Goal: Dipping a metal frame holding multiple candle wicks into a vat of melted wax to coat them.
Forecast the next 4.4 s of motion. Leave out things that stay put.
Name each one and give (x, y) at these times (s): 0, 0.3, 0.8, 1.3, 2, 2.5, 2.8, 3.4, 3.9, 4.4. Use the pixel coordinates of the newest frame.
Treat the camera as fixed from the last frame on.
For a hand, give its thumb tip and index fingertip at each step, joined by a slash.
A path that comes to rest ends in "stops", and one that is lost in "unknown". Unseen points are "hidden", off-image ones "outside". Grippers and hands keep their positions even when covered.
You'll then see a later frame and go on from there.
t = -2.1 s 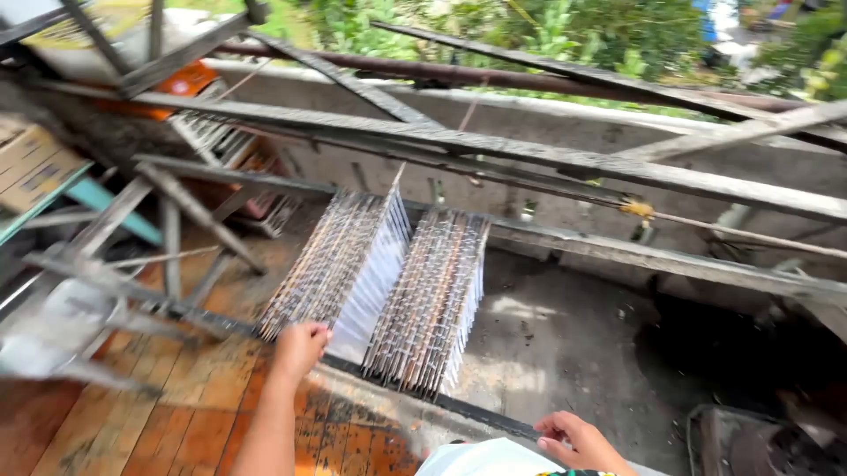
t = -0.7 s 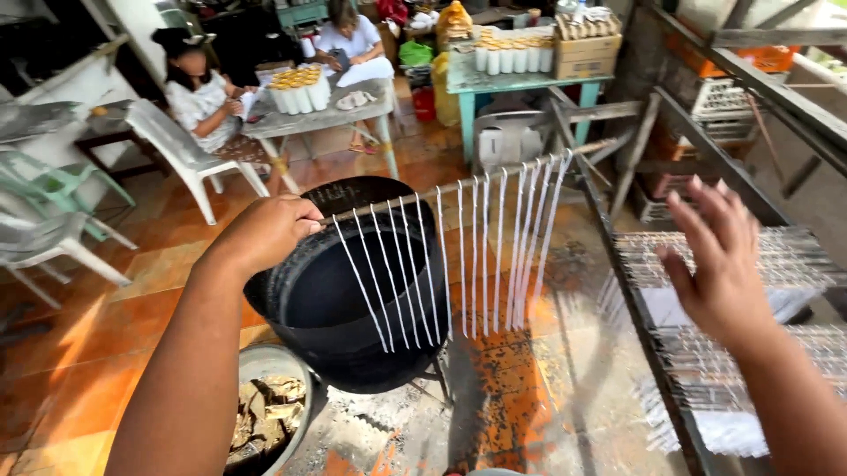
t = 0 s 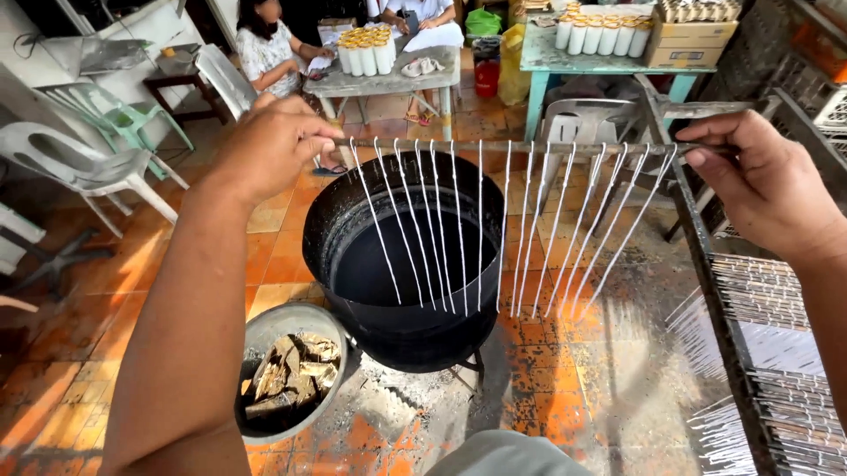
rod with hanging white candle wicks: (474, 192) (444, 171) (399, 182) (387, 190) (391, 186) (389, 180) (393, 179) (414, 186) (420, 188) (426, 189)
left hand: (331, 145)/(340, 144) (382, 98)/(379, 93) (485, 129)/(488, 121) (511, 134)/(504, 144) (487, 126)/(485, 126) (473, 135)/(468, 133) (473, 129)/(467, 121) (402, 130)/(401, 135) (440, 150)/(432, 138) (454, 141)/(447, 137)
right hand: (695, 158)/(686, 137) (614, 155)/(605, 137) (547, 146)/(532, 135) (533, 148)/(524, 113) (538, 141)/(530, 101) (540, 130)/(541, 95) (546, 129)/(545, 92) (578, 129)/(577, 90) (585, 131)/(586, 94) (595, 134)/(595, 94)

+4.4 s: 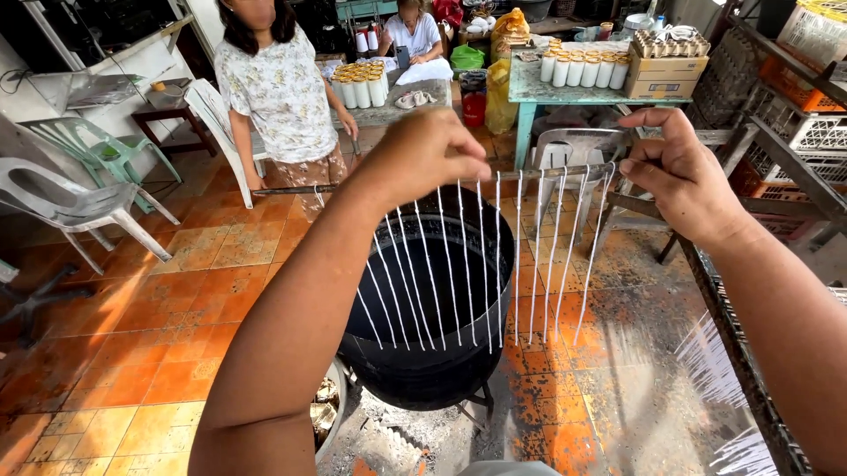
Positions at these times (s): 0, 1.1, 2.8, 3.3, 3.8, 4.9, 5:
rod with hanging white candle wicks: (457, 222) (465, 221) (435, 217) (403, 186) (407, 235) (401, 287) (400, 289)
left hand: (489, 174)/(479, 170) (413, 186)/(412, 191) (385, 200)/(385, 194) (361, 175)/(358, 171) (372, 243)/(370, 243) (381, 295)/(382, 297) (381, 297)/(382, 299)
right hand: (626, 164)/(623, 126) (638, 165)/(633, 127) (653, 255)/(674, 217) unknown

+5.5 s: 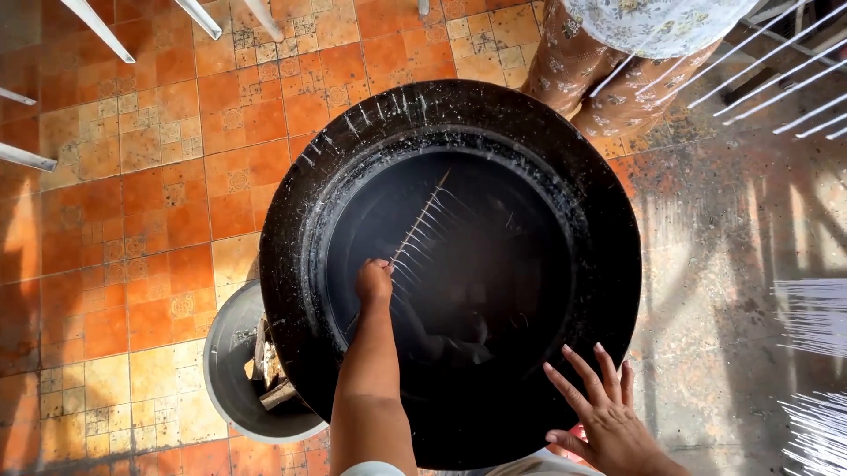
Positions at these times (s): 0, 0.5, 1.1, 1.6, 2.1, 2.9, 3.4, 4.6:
rod with hanging white candle wicks: (408, 247) (412, 249) (425, 300) (457, 360) outside outside outside outside
left hand: (390, 265)/(389, 264) (391, 267)/(390, 267) (384, 316)/(383, 311) (360, 395)/(360, 380) outside outside outside outside
right hand: (545, 439)/(548, 366) (543, 436)/(547, 366) (587, 431)/(583, 368) (769, 360)/(774, 323) outside outside outside outside

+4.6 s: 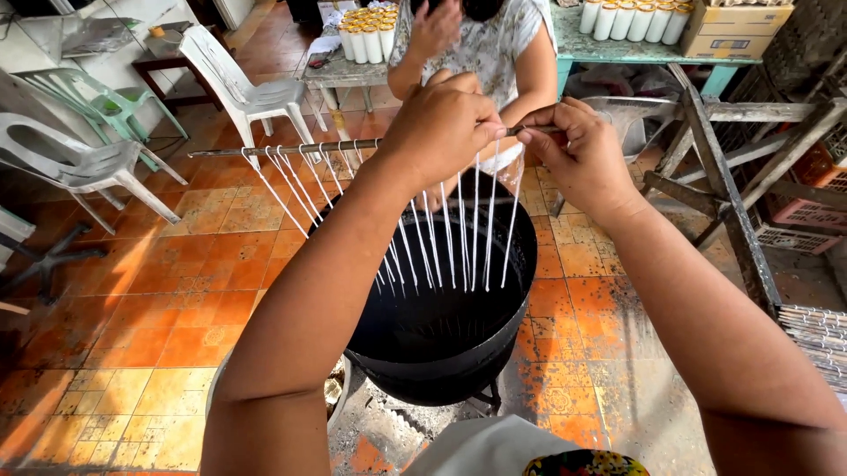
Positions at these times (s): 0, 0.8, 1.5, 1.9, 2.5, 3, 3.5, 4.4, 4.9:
rod with hanging white candle wicks: (397, 192) (398, 186) (414, 197) (401, 195) (380, 175) (384, 167) (379, 167) (386, 165) (405, 237)
left hand: (504, 131)/(490, 133) (355, 169)/(355, 153) (377, 184)/(374, 175) (349, 186)/(351, 177) (316, 160)/(316, 152) (320, 153)/(321, 142) (318, 153)/(317, 144) (326, 149)/(325, 140) (363, 230)/(366, 228)
right hand: (522, 133)/(524, 129) (534, 140)/(534, 135) (529, 163)/(531, 160) (585, 205)/(612, 152) (493, 356)/(490, 334) stops

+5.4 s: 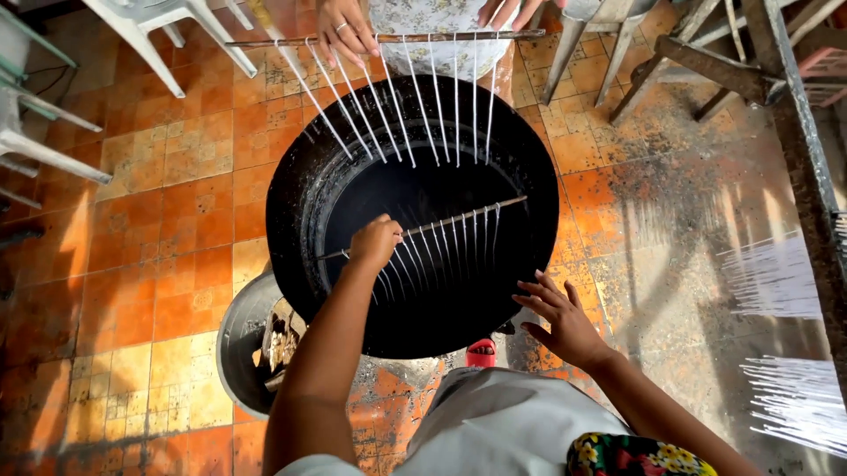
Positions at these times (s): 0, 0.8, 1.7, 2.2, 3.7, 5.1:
rod with hanging white candle wicks: (426, 241) (428, 217) (423, 227) (429, 227) (356, 205) (362, 192)
left hand: (399, 241)/(400, 237) (413, 221)/(414, 222) (410, 235)/(414, 234) (393, 230)/(393, 231) (222, 184)/(230, 172) (168, 212)/(184, 210)
right hand: (522, 325)/(513, 301) (529, 327)/(515, 302) (527, 326)/(514, 301) (570, 245)/(566, 215) (599, 53)/(588, 71) (626, 33)/(608, 54)

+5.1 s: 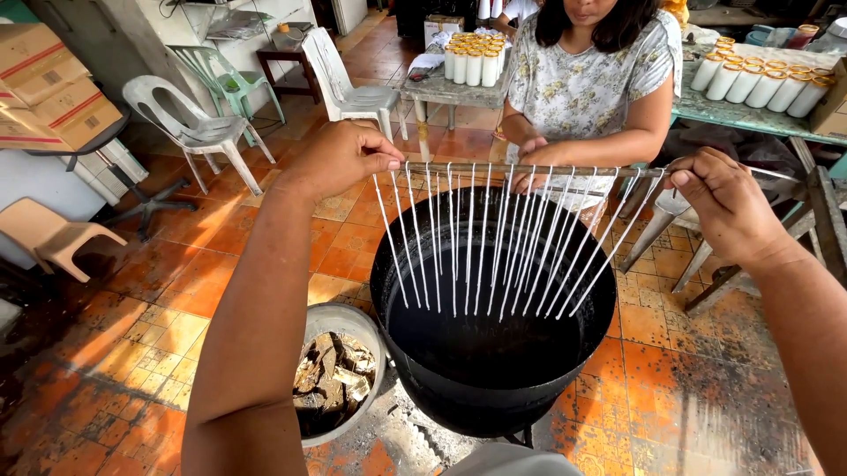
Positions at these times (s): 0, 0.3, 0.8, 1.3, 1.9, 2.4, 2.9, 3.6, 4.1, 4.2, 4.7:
rod with hanging white candle wicks: (490, 201) (484, 211) (491, 219) (492, 221) (487, 229) (491, 228) (499, 262) (499, 319) (494, 322) stops
left hand: (398, 161)/(401, 166) (407, 147)/(411, 140) (465, 178)/(466, 171) (472, 191)/(469, 192) (512, 187)/(506, 194) (450, 210)/(452, 200) (466, 249)/(462, 246) (467, 315)/(467, 312) (473, 323)/(471, 326) stops
right hand: (681, 171)/(669, 183) (676, 177)/(665, 188) (669, 184)/(661, 196) (668, 186)/(659, 198) (666, 189)/(661, 204) (670, 194)/(663, 204) (665, 265)/(670, 246) (549, 390)/(542, 382) (546, 395)/(541, 388) stops

